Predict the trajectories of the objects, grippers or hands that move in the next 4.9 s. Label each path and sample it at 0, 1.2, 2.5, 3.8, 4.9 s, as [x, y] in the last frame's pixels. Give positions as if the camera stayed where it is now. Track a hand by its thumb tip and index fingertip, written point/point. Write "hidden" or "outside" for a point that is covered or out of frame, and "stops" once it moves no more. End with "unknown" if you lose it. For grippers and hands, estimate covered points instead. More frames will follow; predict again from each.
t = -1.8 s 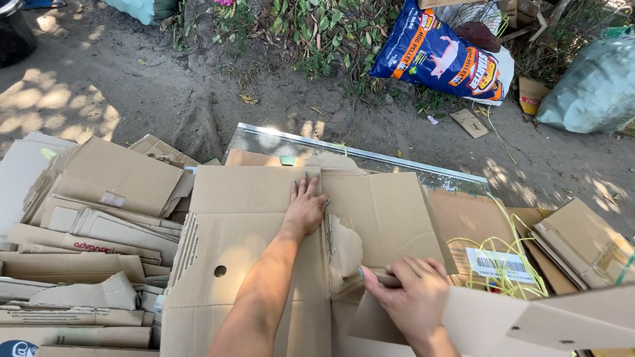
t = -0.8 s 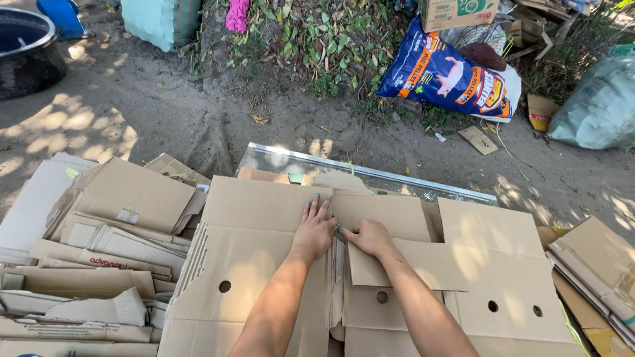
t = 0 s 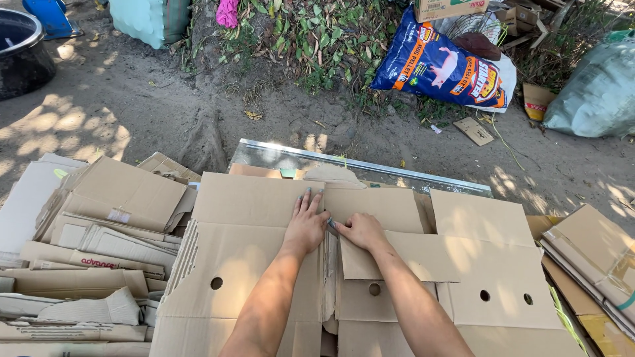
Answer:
cardboard panel with two holes and ragged edges: [246, 282] [241, 271] [253, 279] [325, 225] [325, 225]
plain cardboard panel with two holes: [385, 288] [388, 276] [452, 325] [466, 349] [319, 293]
cardboard panel with two holes and stained printed flap: [496, 283] [480, 270] [547, 316] [561, 334] [434, 266]
left hand: [328, 220]/[326, 219] [279, 218]/[278, 201] [177, 297]/[168, 307] [305, 220]/[270, 199] [262, 232]/[262, 231]
right hand: [334, 222]/[352, 238] [407, 254]/[411, 215] [565, 273]/[559, 259] [599, 307]/[591, 295] [337, 200]/[342, 179]

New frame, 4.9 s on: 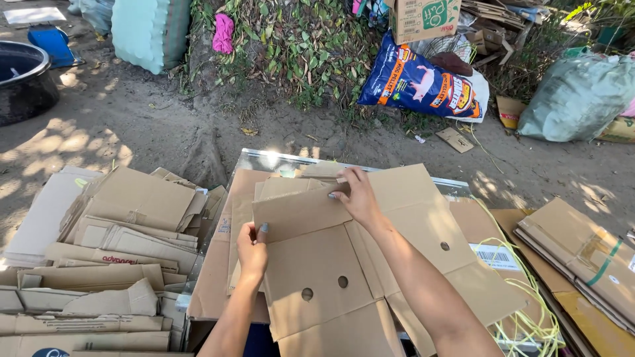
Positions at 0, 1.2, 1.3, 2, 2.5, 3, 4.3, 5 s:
plain cardboard panel with two holes: [319, 280] [271, 282] [271, 282] [277, 282] [278, 284] [278, 283] [266, 244] [282, 235]
cardboard panel with two holes and stained printed flap: [422, 248] [387, 283] [386, 282] [386, 284] [391, 284] [396, 287] [419, 261] [393, 247]
left hand: [265, 226]/[265, 225] [278, 223]/[270, 197] [306, 222]/[313, 206] [320, 226]/[325, 209] [321, 224]/[325, 209] [323, 228]/[330, 205] [358, 161]/[354, 166] [353, 174]/[346, 179]
right hand: [332, 194]/[336, 175] [336, 223]/[342, 191] [336, 223]/[342, 193] [347, 215]/[350, 219] [343, 230]/[332, 232] [349, 232]/[338, 233] [389, 167]/[386, 177] [354, 194]/[356, 202]

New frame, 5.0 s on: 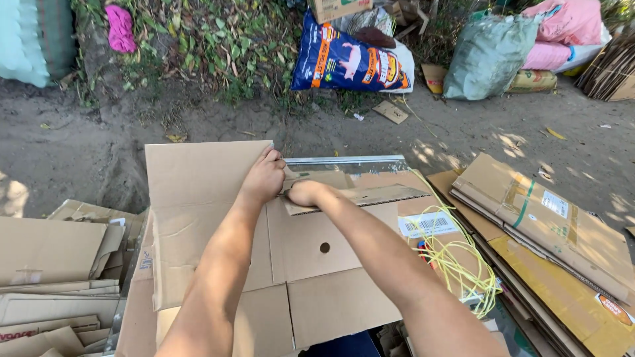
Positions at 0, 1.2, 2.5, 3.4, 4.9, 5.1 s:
plain cardboard panel with two holes: [218, 253] [222, 274] [224, 274] [222, 271] [223, 262] [226, 268]
cardboard panel with two holes and stained printed flap: [339, 238] [346, 255] [345, 255] [346, 257] [344, 252] [349, 258]
left hand: [285, 170]/[278, 177] [271, 225]/[279, 210] [276, 227]/[281, 214] [276, 225]/[272, 212] [279, 203]/[283, 199] [286, 202]/[285, 202]
right hand: [289, 192]/[295, 198] [287, 210]/[292, 216] [268, 215]/[276, 214] [293, 222]/[296, 227] [278, 214]/[293, 212] [281, 219]/[295, 218]

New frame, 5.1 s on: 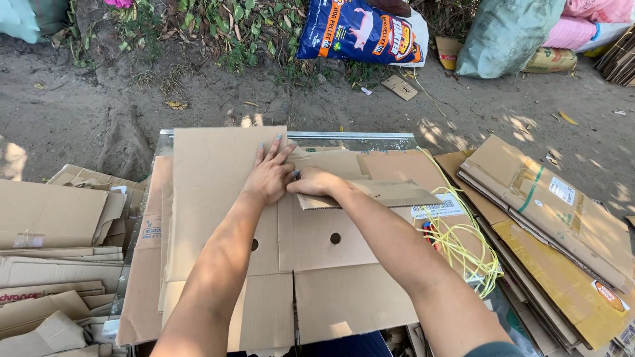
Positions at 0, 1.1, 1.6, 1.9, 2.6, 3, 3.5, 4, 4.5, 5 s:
plain cardboard panel with two holes: [228, 238] [221, 236] [213, 237] [222, 236] [223, 250] [224, 275] [210, 292] outside stops
cardboard panel with two holes and stained printed flap: [352, 235] [358, 251] [357, 240] [375, 235] [361, 229] [371, 276] [414, 355] [478, 268] [299, 234] [196, 267]
left hand: [292, 176]/[290, 175] [295, 189]/[289, 192] [292, 191]/[289, 189] [290, 182]/[287, 185] [298, 216]/[304, 201] [308, 212]/[304, 215] [299, 216]/[295, 217] [284, 223]/[296, 216] [190, 330]/[186, 268] [76, 254]/[87, 251]
right hand: [286, 192]/[300, 192] [284, 214]/[292, 207] [268, 215]/[276, 209] [298, 257]/[301, 251] [332, 226]/[325, 195] [344, 280]/[349, 261] outside [620, 235]/[610, 209] [406, 232]/[391, 222] [352, 314]/[300, 294]

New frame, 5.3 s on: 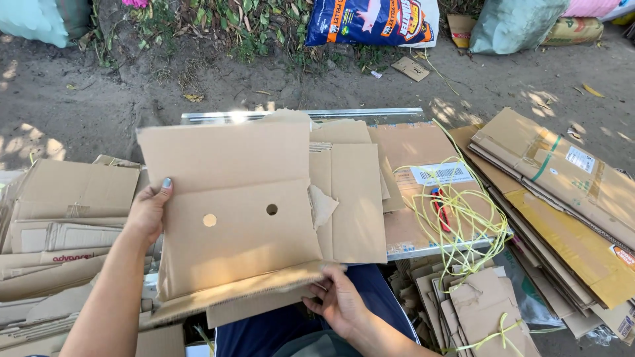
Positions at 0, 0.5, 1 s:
plain cardboard panel with two holes: [253, 309] [245, 110] [261, 90]
cardboard panel with two holes and stained printed flap: [238, 218] [249, 232] [245, 223]
left hand: [167, 183]/[173, 186] [245, 156]/[220, 124] [231, 155]/[203, 127]
right hand: [326, 267]/[314, 269] [325, 315]/[324, 296] [351, 292]/[343, 275]

